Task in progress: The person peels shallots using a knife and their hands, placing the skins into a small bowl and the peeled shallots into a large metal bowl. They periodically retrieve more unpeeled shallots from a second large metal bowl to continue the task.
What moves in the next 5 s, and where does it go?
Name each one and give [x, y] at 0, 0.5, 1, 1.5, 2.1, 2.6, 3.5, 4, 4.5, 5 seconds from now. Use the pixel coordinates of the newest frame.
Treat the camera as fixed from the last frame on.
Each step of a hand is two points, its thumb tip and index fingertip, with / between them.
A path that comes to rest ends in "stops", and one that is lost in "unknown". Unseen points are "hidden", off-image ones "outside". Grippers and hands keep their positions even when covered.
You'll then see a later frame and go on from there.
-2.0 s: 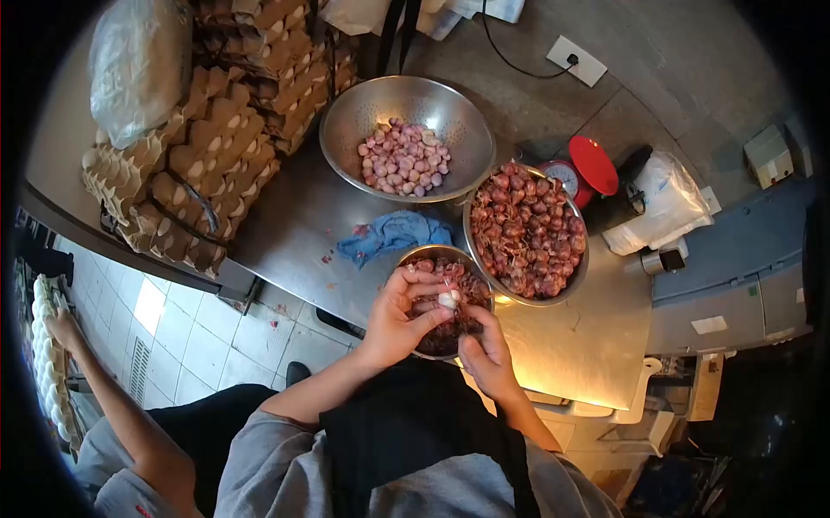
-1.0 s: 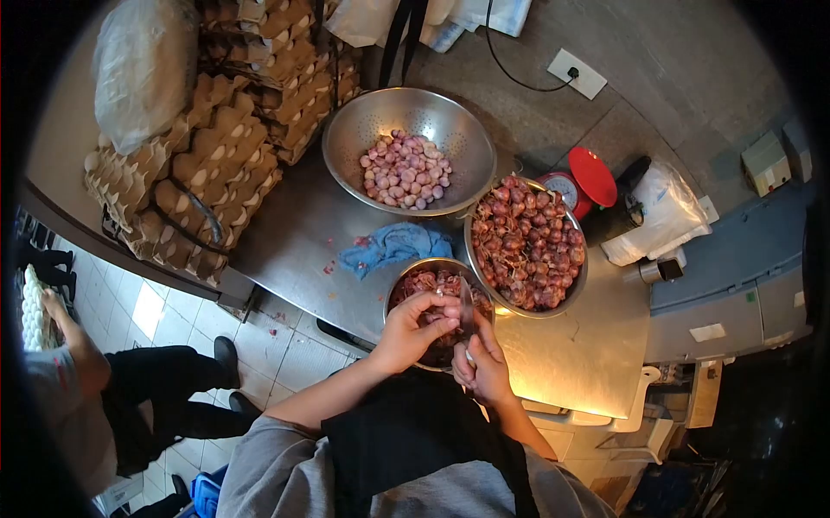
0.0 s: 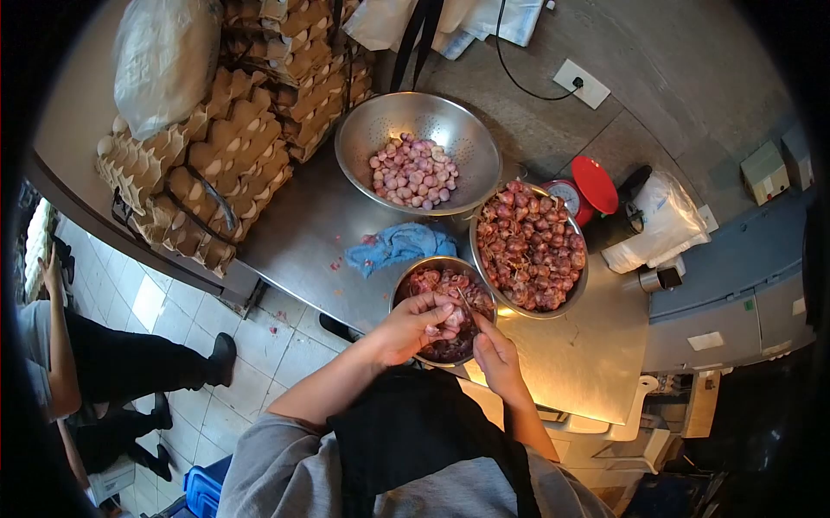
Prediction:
small paring knife: [469, 315] [477, 315] [481, 306] [479, 308] [482, 305] [475, 315] [494, 321] [505, 303] [493, 303] [471, 310]
shallot: [454, 317] [453, 322] [450, 308] [465, 310] [457, 310] [456, 317] [474, 313] [460, 293] hidden hidden
left hand: [447, 307]/[455, 304] [447, 308]/[457, 309] [454, 318]/[450, 301] [469, 323]/[467, 298] [458, 311]/[457, 293] [464, 330]/[456, 312] [469, 318]/[472, 300] [461, 300]/[465, 282] [465, 222]/[468, 206] [452, 319]/[457, 309]
right hand: [479, 337]/[471, 314] [483, 336]/[477, 310] [486, 328]/[493, 300] [484, 333]/[484, 306] [487, 332]/[485, 308] [485, 347]/[476, 316] [506, 338]/[486, 315] [509, 326]/[503, 303] [493, 335]/[492, 305] [482, 343]/[472, 313]

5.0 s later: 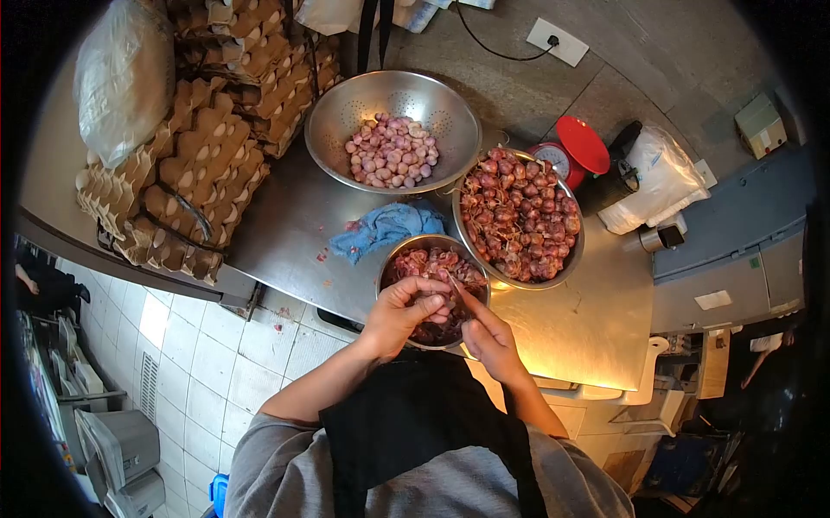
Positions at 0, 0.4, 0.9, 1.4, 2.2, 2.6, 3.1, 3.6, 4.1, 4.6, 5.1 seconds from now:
small paring knife: [458, 289] [451, 310] [451, 309] [474, 292] [448, 297] [450, 298] [469, 294] [445, 303] [449, 290] [441, 302] [466, 286]
left hand: [439, 301]/[442, 290] [439, 309]/[435, 297] [442, 306]/[449, 295] [449, 315]/[443, 291] [442, 310]/[426, 277] [445, 314]/[427, 282] [440, 309]/[425, 276] [438, 306]/[418, 268] [441, 302]/[418, 266] [438, 301]/[420, 260] [440, 302]/[417, 259]
right hand: [472, 323]/[460, 292] [463, 332]/[460, 297] [458, 330]/[461, 302] [480, 306]/[474, 281] [464, 334]/[454, 307] [467, 334]/[458, 308] [476, 323]/[469, 294] [460, 330]/[459, 296] [465, 319]/[461, 289] [458, 325]/[456, 289] [473, 312]/[469, 283]

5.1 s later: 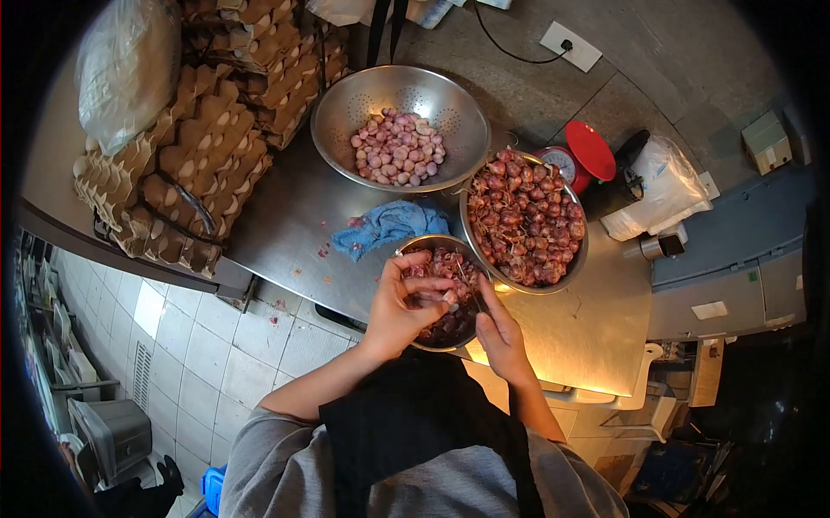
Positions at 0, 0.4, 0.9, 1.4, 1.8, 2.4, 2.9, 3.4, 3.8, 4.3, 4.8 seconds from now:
small paring knife: [473, 290] [453, 298] [456, 297] [454, 295] [450, 298] [463, 288] [462, 295] [459, 293] [458, 293] [455, 285] [473, 279]
left hand: [448, 305]/[425, 261] [445, 307]/[424, 264] [444, 308]/[424, 268] [445, 312]/[424, 269] [443, 305]/[429, 271] [447, 301]/[432, 270] [439, 295]/[445, 283] [446, 300]/[448, 286] [446, 299]/[449, 287] [446, 298]/[446, 276] [446, 289]/[444, 275]
right hand: [479, 316]/[476, 287] [465, 329]/[464, 294] [467, 329]/[464, 299] [465, 331]/[465, 297] [465, 328]/[468, 293] [473, 324]/[468, 294] [472, 324]/[464, 294] [468, 324]/[464, 295] [470, 325]/[461, 296] [471, 320]/[464, 291] [479, 300]/[475, 274]

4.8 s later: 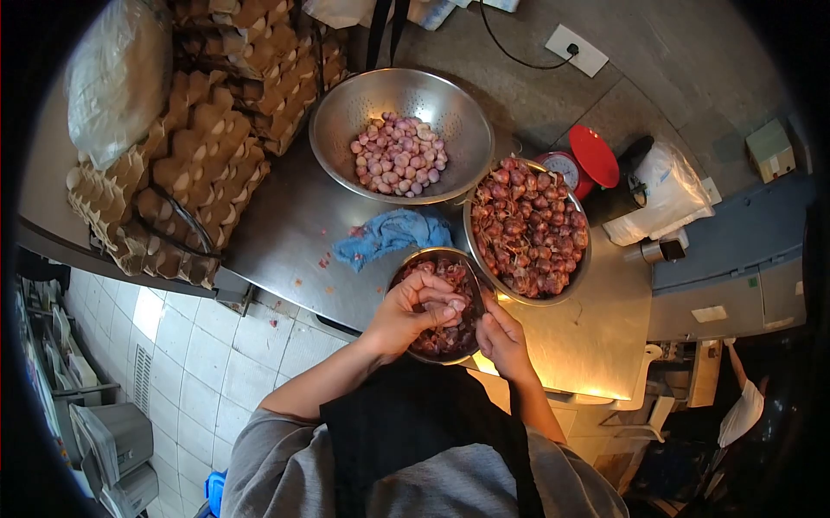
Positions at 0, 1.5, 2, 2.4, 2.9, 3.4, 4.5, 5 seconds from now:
small paring knife: [477, 294] [474, 291] [469, 295] [470, 306] [497, 334] [538, 332] [457, 332] [411, 288]
shallot: hidden hidden hidden hidden hidden [546, 222] [444, 329] [381, 339]
left hand: [451, 307]/[450, 293] [452, 303]/[445, 275] [452, 316]/[433, 267] [451, 324]/[430, 267] [517, 195]/[522, 181] [540, 236]/[544, 219] [443, 339]/[439, 328] [388, 354]/[381, 332]
right hand: [484, 317]/[479, 288] [479, 322]/[472, 296] [477, 330]/[471, 303] [480, 340]/[472, 312] [507, 360]/[494, 334] [547, 357]/[532, 336] [455, 348]/[454, 324] [436, 306]/[415, 314]

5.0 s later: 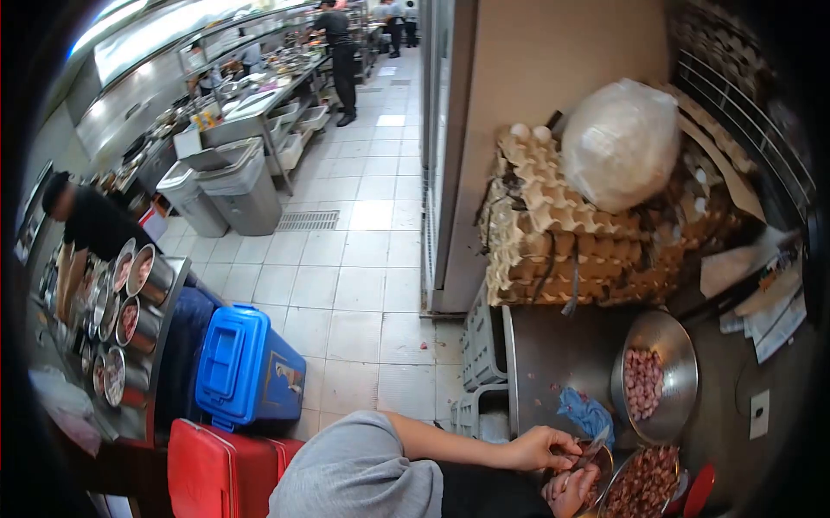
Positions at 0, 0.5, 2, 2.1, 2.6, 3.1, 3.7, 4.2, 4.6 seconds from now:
small paring knife: [590, 452] [590, 450] [581, 510] [581, 509] [605, 492] [614, 492] [594, 491] stops
shallot: [575, 456] [572, 446] [591, 502] [590, 501] [588, 492] [591, 490] [595, 483] stops
left hand: [569, 465]/[576, 453] [575, 458]/[581, 445] [585, 506]/[593, 497] [584, 505]/[592, 496] [585, 493]/[596, 486] [588, 492]/[604, 476] [592, 481]/[599, 477] [591, 487]/[602, 465] [592, 489]/[603, 467]
right hand: [585, 473]/[573, 465] [579, 468]/[583, 457] [577, 514]/[590, 504] [577, 514]/[587, 505] [594, 508]/[590, 504] [602, 505]/[599, 502] [581, 505]/[595, 490] stops

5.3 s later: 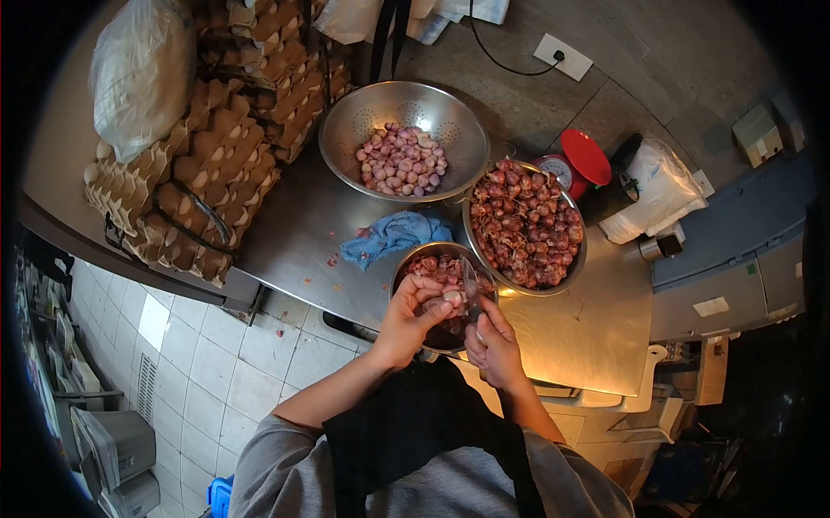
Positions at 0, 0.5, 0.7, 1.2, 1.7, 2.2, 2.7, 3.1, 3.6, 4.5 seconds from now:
small paring knife: [471, 291] [471, 291] [482, 284] [482, 282] [480, 286] [527, 308] [555, 288] [533, 269] [466, 285] [468, 288]
red unpeeled shallot: hidden hidden hidden hidden hidden hidden [552, 204] [506, 249] [459, 268] [469, 300]
left hand: [449, 306]/[440, 288] [450, 298]/[445, 278] [454, 299]/[456, 280] [448, 294]/[450, 278] [440, 175]/[442, 148] [550, 216]/[553, 208] [554, 223]/[559, 207] [497, 245]/[507, 240] [457, 271]/[463, 254] [463, 308]/[464, 291]
right hand: [483, 319]/[470, 297] [476, 320]/[473, 297] [488, 307]/[484, 281] [486, 303]/[482, 280] [486, 316]/[483, 289] [535, 330]/[522, 311] [564, 312]/[548, 295] [544, 293]/[528, 272] [476, 312]/[477, 277] [478, 314]/[478, 299]

